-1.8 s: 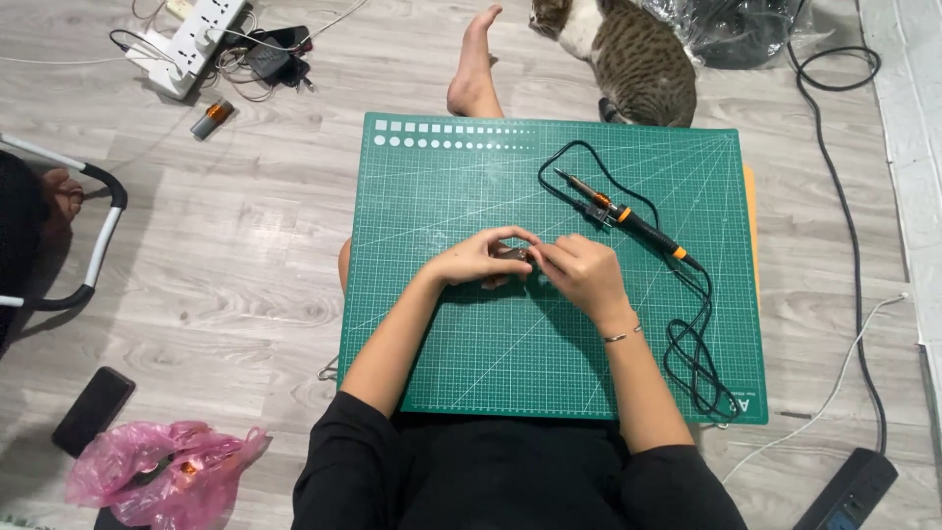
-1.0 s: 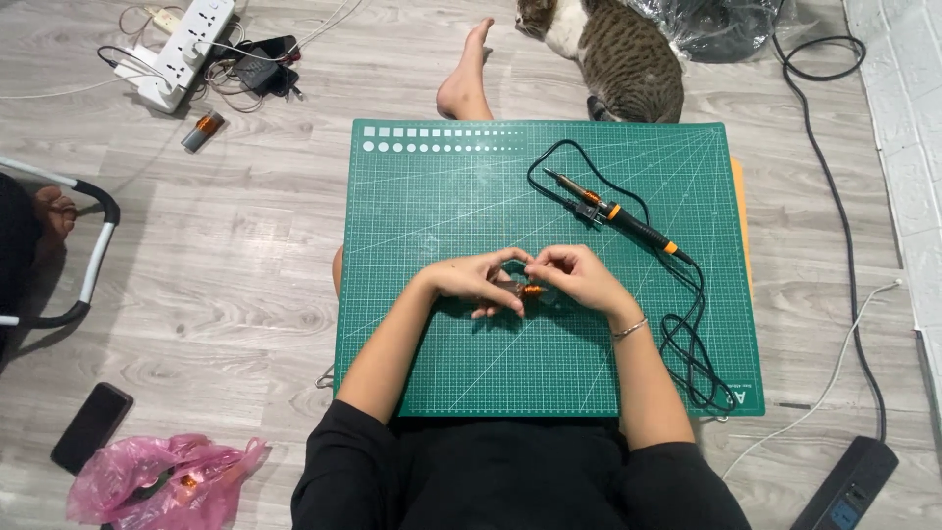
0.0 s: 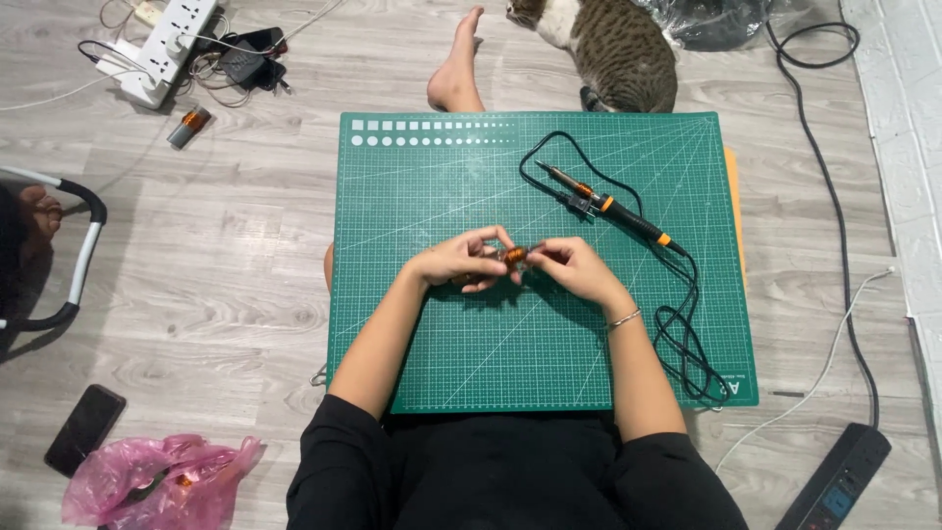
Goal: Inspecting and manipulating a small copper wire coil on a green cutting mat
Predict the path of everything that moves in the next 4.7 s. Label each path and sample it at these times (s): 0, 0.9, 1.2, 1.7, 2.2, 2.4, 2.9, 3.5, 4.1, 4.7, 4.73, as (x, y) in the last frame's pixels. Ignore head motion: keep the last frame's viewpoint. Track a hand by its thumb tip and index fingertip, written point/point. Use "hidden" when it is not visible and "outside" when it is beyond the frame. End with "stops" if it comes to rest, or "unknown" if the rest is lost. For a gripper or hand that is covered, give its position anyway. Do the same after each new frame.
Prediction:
small screwdriver wound with copper wire coil: (509, 256) (519, 245) (517, 267) (525, 285) (515, 237) (510, 272) (525, 249) (527, 290) (526, 237) stops
left hand: (504, 266)/(513, 251) (515, 256)/(533, 233) (509, 274)/(537, 255) (519, 301)/(538, 286) (511, 246)/(528, 226) (499, 279)/(525, 250) (521, 261)/(538, 244) (517, 301)/(528, 289) (526, 240)/(539, 245) (527, 243)/(531, 250) (527, 242)/(531, 252)
right hand: (533, 260)/(528, 268) (537, 260)/(532, 265) (541, 266)/(534, 271) (533, 267)/(537, 276) (534, 255)/(538, 262) (530, 266)/(527, 279) (539, 267)/(537, 269) (539, 267)/(538, 281) (557, 281)/(556, 292) (550, 286)/(548, 299) (550, 286)/(548, 300)

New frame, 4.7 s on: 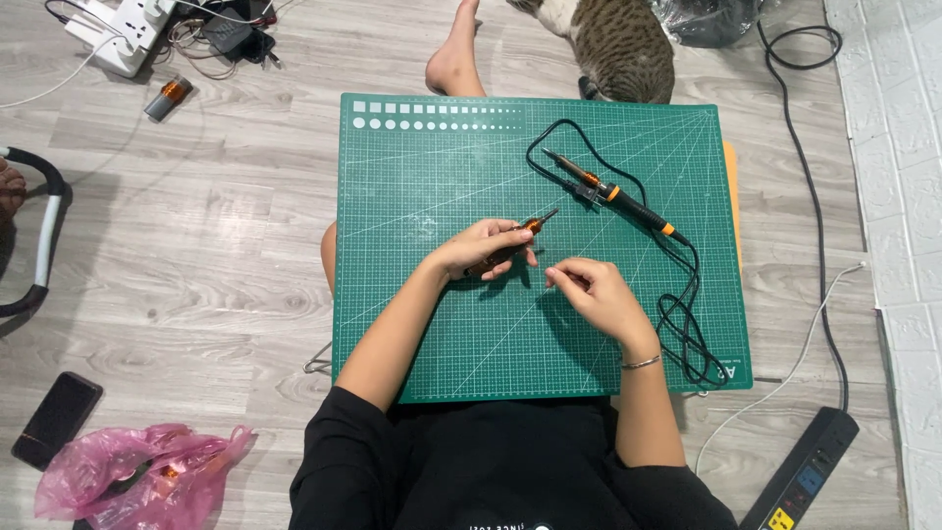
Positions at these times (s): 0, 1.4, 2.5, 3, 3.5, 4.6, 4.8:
small screwdriver wound with copper wire coil: (525, 228) (537, 280) (496, 240) (502, 229) (524, 263) (505, 226) (501, 220)
left hand: (527, 231)/(529, 241) (539, 301)/(531, 293) (505, 272)/(492, 265) (513, 258)/(500, 255) (525, 292)/(510, 281) (525, 295)/(504, 292) (515, 246)/(508, 244)
right hand: (552, 275)/(549, 289) (543, 247)/(559, 265) (516, 208)/(518, 222) (512, 247)/(522, 254) (517, 233)/(534, 246) (512, 256)/(531, 270) (518, 260)/(537, 272)

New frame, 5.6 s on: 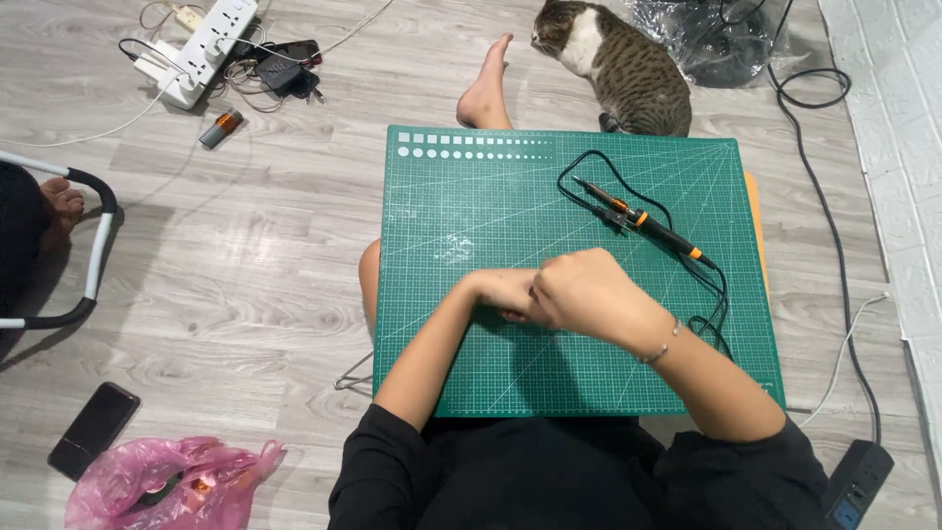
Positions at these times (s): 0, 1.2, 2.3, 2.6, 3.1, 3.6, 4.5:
small screwdriver wound with copper wire coil: hidden (546, 254) (552, 268) stops
left hand: (547, 326)/(533, 316) (555, 282)/(545, 278) (558, 298)/(549, 293) (555, 302)/(546, 294) stops
right hand: (542, 286)/(560, 299) (557, 278)/(568, 286) (588, 277)/(590, 291) (563, 248)/(564, 258) (561, 239)/(574, 248) (576, 291)/(580, 296) (584, 291)/(583, 304)

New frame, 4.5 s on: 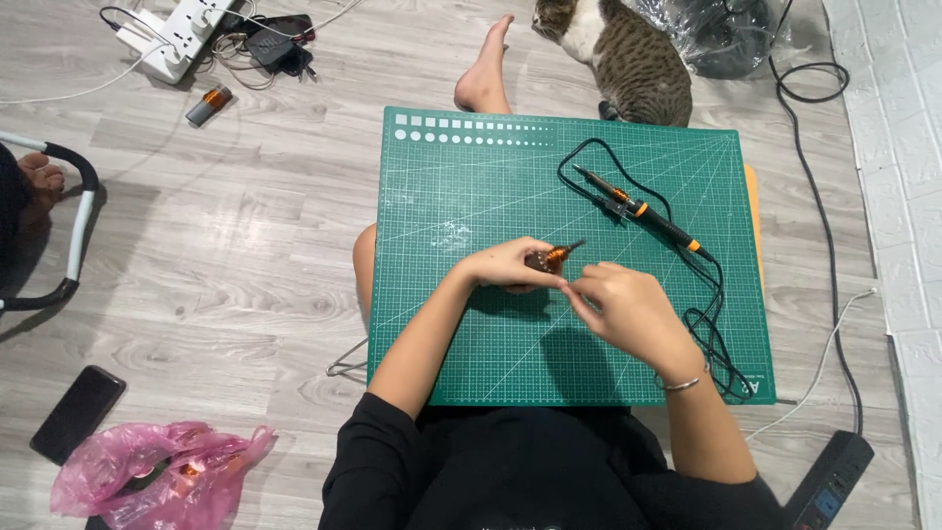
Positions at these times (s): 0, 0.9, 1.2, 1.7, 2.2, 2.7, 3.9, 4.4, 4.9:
small screwdriver wound with copper wire coil: (551, 258) (541, 242) (547, 322) (547, 249) (558, 331) (555, 260) (560, 336) (558, 268) (568, 346)
left hand: (553, 299)/(544, 293) (556, 273)/(546, 271) (538, 353)/(535, 345) (551, 274)/(554, 269) (547, 359)/(541, 348) (572, 290)/(565, 287) (568, 307)/(567, 294) (574, 287)/(571, 284) (567, 376)/(556, 367)
right hand: (584, 285)/(582, 298) (568, 317)/(576, 331) (586, 294)/(590, 317) (576, 282)/(592, 306) (587, 292)/(593, 316) (598, 295)/(598, 317) (601, 278)/(606, 301) (585, 300)/(593, 324) (589, 313)/(593, 335)

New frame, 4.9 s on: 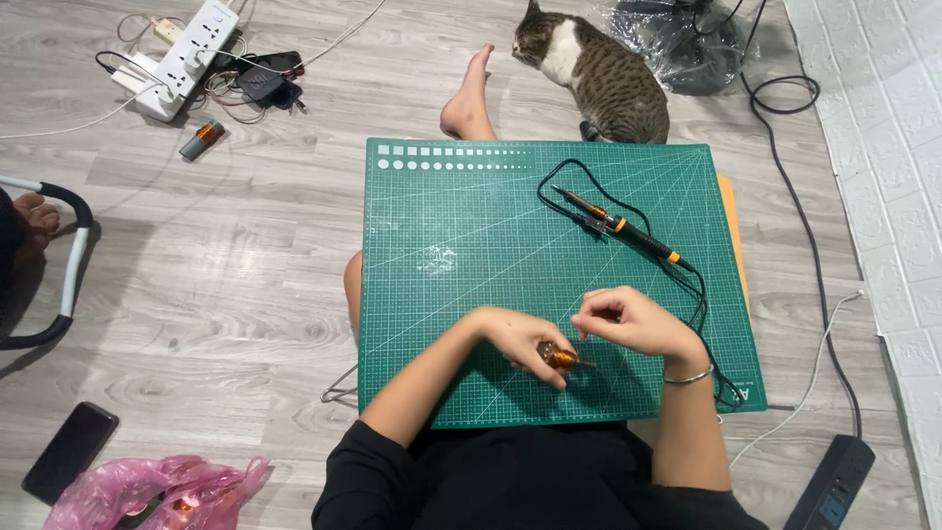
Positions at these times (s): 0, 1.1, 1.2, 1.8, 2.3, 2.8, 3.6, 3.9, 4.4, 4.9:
small screwdriver wound with copper wire coil: (558, 356) (553, 337) (547, 317) (531, 287) (536, 308) (535, 290) (538, 285) (534, 307) (528, 316) (535, 312)
left hand: (558, 386)/(546, 378) (558, 359)/(547, 351) (559, 337)/(562, 328) (545, 310)/(548, 308) (547, 328)/(549, 321) (548, 312)/(551, 312) (544, 315)/(544, 307) (540, 340)/(530, 330) (543, 345)/(528, 334) (542, 346)/(523, 337)
right hand: (575, 323)/(580, 344) (566, 322)/(579, 333) (561, 317)/(575, 328) (566, 289)/(563, 305) (545, 290)/(548, 295) (570, 299)/(565, 313) (545, 309)/(543, 311) (560, 308)/(555, 322) (532, 305)/(537, 310) (559, 306)/(558, 323)

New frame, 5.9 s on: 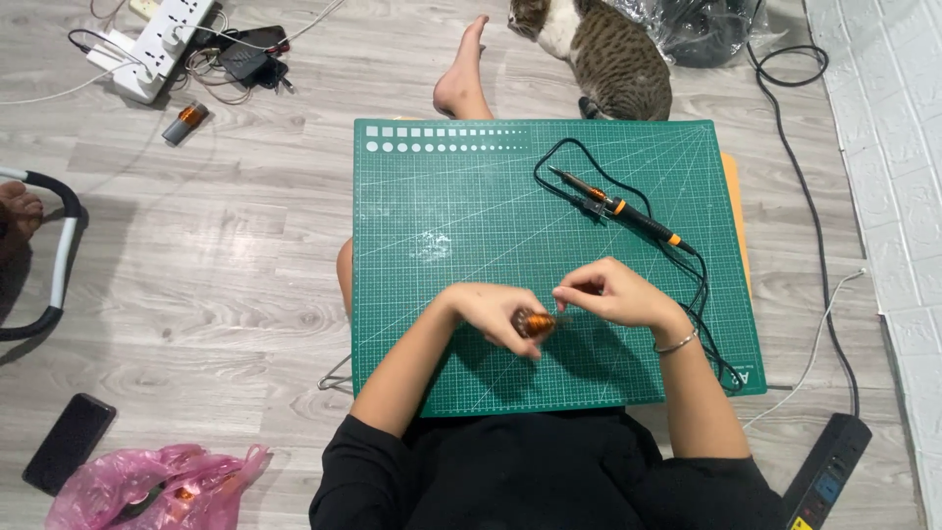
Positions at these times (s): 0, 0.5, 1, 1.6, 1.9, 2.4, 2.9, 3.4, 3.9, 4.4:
small screwdriver wound with copper wire coil: (534, 324) (533, 269) (534, 288) (539, 315) (531, 301) (546, 283) (571, 208) (558, 137) (568, 163) (544, 166)
left hand: (532, 355)/(520, 347) (547, 292)/(550, 291) (550, 311)/(536, 319) (547, 333)/(531, 334) (536, 314)/(539, 318) (559, 305)/(570, 276) (578, 221)/(581, 202) (567, 149)/(578, 117) (570, 178)/(572, 136) (555, 182)/(560, 141)
right hand: (559, 295)/(562, 314) (574, 294)/(580, 310) (568, 279)/(563, 297) (562, 278)/(562, 295) (548, 314)/(551, 327) (585, 288)/(591, 307) (614, 169)/(609, 178) (604, 152)/(600, 161) (590, 163)/(589, 166) (570, 172)/(578, 169)

